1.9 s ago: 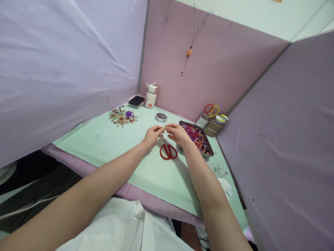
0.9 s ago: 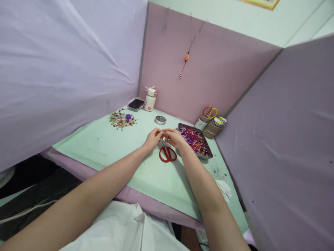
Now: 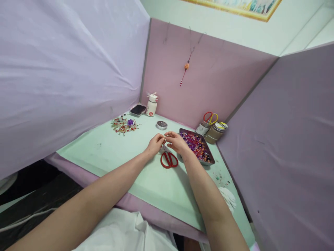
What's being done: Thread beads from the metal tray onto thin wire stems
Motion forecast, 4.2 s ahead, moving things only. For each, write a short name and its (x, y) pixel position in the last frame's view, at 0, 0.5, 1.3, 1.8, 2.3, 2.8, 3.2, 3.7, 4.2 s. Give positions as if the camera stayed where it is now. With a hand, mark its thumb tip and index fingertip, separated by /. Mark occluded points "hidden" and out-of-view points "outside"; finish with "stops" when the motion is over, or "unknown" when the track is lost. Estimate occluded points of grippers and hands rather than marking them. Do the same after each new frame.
left hand: (165, 138)/(165, 140) (166, 138)/(165, 140) (168, 140)/(167, 141) (170, 140)/(168, 142) (170, 140)/(168, 143) (172, 144)/(170, 146) (172, 147)/(170, 147) (169, 141)/(168, 143) (167, 140)/(166, 142)
right hand: (164, 138)/(165, 135) (165, 139)/(166, 137) (169, 138)/(170, 134) (170, 138)/(171, 135) (169, 138)/(170, 135) (170, 140)/(169, 136) (168, 144)/(167, 138) (168, 139)/(170, 142) (167, 139)/(171, 142)

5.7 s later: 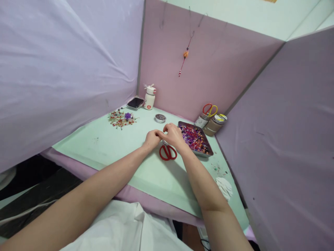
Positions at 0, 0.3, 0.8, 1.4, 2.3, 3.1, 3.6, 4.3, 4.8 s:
left hand: (163, 136)/(163, 137) (163, 134)/(163, 135) (165, 134)/(164, 135) (164, 131)/(161, 135) stops
right hand: (161, 131)/(164, 132) (164, 132)/(164, 134) (167, 133)/(166, 135) (168, 130)/(167, 133) (165, 131)/(164, 131) (165, 132)/(166, 131) (164, 132)/(165, 131) (164, 133)/(169, 133) (164, 128)/(166, 128)

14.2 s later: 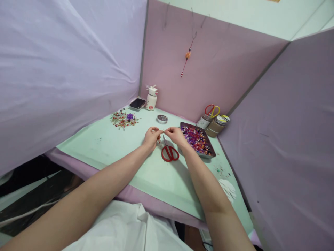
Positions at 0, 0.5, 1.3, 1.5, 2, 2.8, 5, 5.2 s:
left hand: (164, 130)/(158, 129) (164, 130)/(157, 129) (164, 130)/(158, 129) (164, 130)/(158, 129) (163, 130)/(157, 129) (163, 130)/(157, 129) (166, 132)/(164, 132) (166, 131)/(165, 132)

